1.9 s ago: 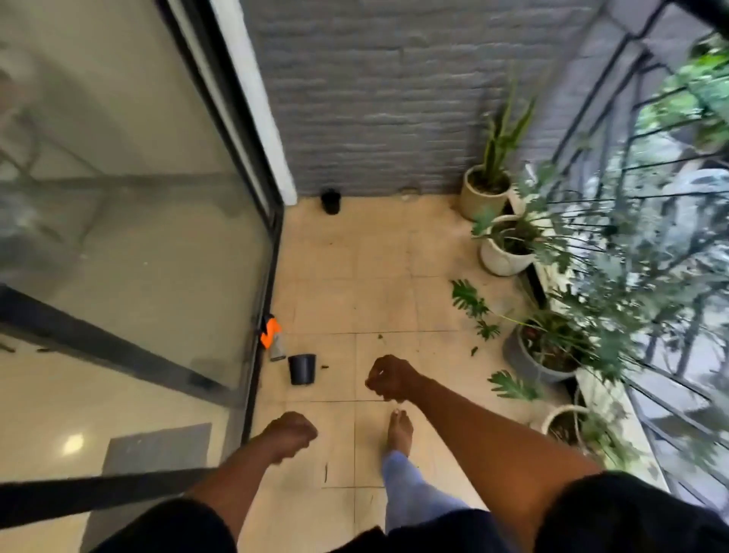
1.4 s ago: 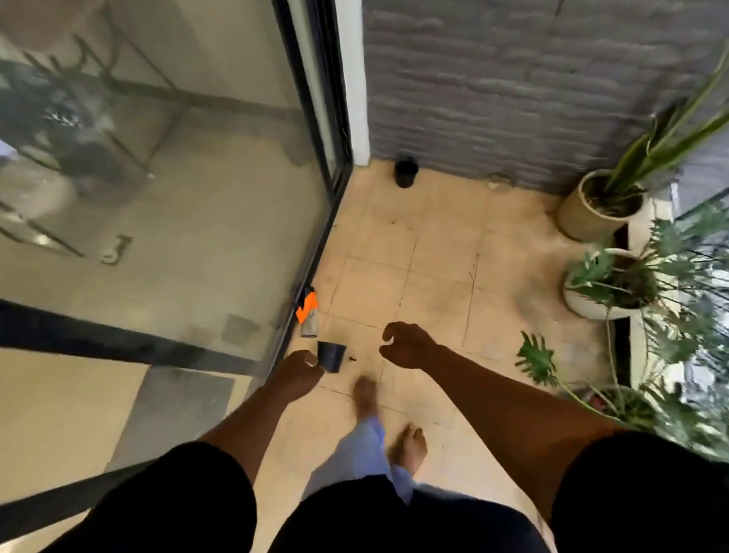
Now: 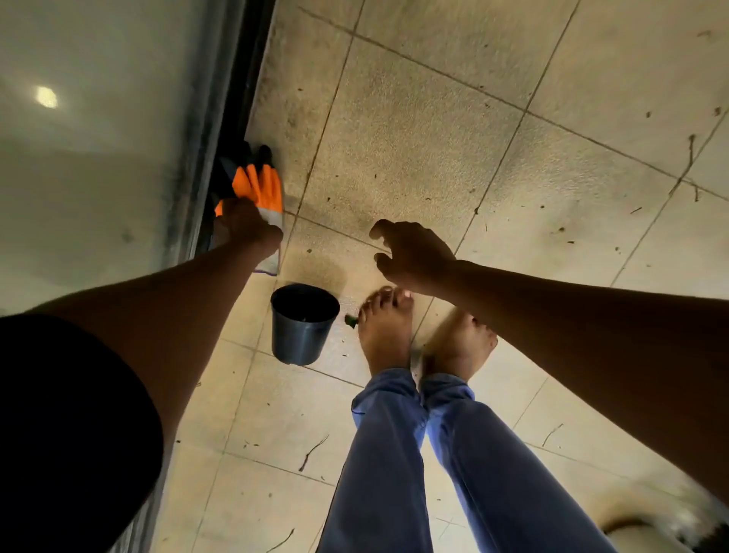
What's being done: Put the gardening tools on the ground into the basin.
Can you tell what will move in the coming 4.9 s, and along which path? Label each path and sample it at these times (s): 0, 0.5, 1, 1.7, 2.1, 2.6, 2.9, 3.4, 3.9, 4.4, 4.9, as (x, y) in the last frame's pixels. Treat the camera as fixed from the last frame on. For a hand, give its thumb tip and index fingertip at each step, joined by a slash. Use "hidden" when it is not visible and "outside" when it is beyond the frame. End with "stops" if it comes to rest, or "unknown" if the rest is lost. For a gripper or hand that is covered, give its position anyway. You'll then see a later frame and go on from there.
orange and grey gardening glove: (257, 203) (395, 224) (701, 353) outside outside outside outside outside outside outside hidden
left hand: (351, 275)/(349, 265) (369, 195)/(376, 170) outside outside outside outside outside outside outside outside outside
right hand: (378, 254)/(374, 233) (385, 230)/(416, 208) (720, 437)/(691, 356) outside outside outside outside outside outside outside outside

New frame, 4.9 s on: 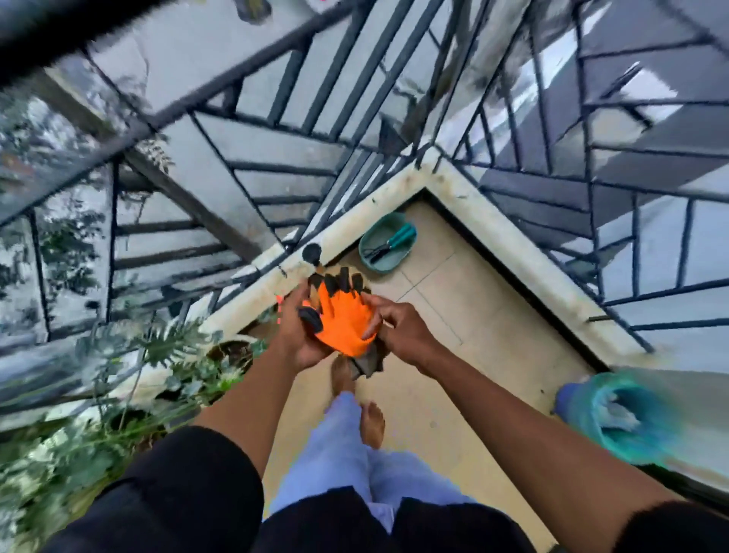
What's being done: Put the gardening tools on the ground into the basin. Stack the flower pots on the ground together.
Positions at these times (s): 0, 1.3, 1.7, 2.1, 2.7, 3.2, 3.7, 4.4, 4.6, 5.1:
orange and grey gardening glove: (344, 320) (439, 221) (411, 241) (394, 241) (391, 239) (388, 222) (421, 248) hidden hidden hidden
left hand: (317, 278)/(338, 289) (437, 224)/(428, 231) (404, 257)/(397, 253) (389, 253)/(378, 249) (401, 266)/(390, 255) (399, 266)/(397, 275) (393, 386)/(384, 384) outside outside outside
right hand: (380, 333)/(365, 337) (444, 224)/(432, 219) (419, 245)/(408, 239) (403, 250)/(394, 235) (406, 256)/(396, 248) (394, 242)/(391, 239) (393, 345)/(386, 333) outside outside outside

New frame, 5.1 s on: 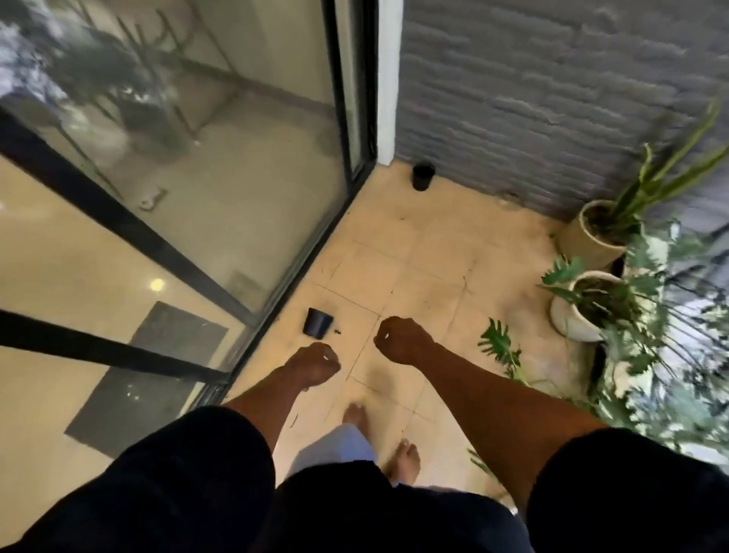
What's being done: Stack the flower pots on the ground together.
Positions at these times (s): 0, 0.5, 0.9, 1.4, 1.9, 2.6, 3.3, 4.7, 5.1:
small black plastic flower pot: (318, 323) (318, 323) (318, 323) (313, 324) (333, 272) (371, 215) (384, 194) (440, 138) (489, 132)
small black plastic flower pot: (423, 176) (423, 176) (423, 176) (423, 176) (423, 176) (423, 176) (423, 176) (487, 155) (519, 169)
left hand: (339, 363)/(336, 363) (328, 283)/(321, 278) (323, 294)/(317, 297) (318, 319)/(308, 326) (324, 263)/(318, 282) (365, 208)/(359, 214) (381, 183)/(376, 192) (434, 130)/(435, 130) (480, 123)/(483, 127)
right hand: (375, 340)/(382, 340) (355, 258)/(360, 260) (335, 284)/(335, 287) (322, 319)/(327, 318) (342, 274)/(342, 275) (394, 189)/(392, 183) (428, 177)/(429, 181) (480, 149)/(491, 152) (508, 158)/(516, 164)

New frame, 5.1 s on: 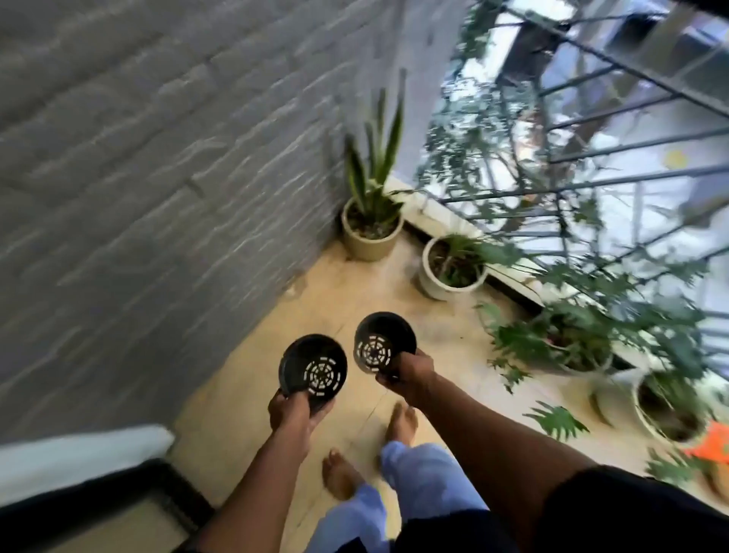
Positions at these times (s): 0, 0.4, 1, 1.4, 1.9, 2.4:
small black plastic flower pot: (313, 369) (453, 387) outside outside outside (635, 455)
small black plastic flower pot: (384, 343) (512, 394) outside outside outside (654, 486)
left hand: (314, 394)/(306, 379) (442, 407)/(437, 391) (722, 459)/(718, 456) outside outside (631, 467)/(627, 457)
right hand: (390, 371)/(390, 354) (552, 425)/(541, 410) outside outside outside (690, 504)/(687, 502)

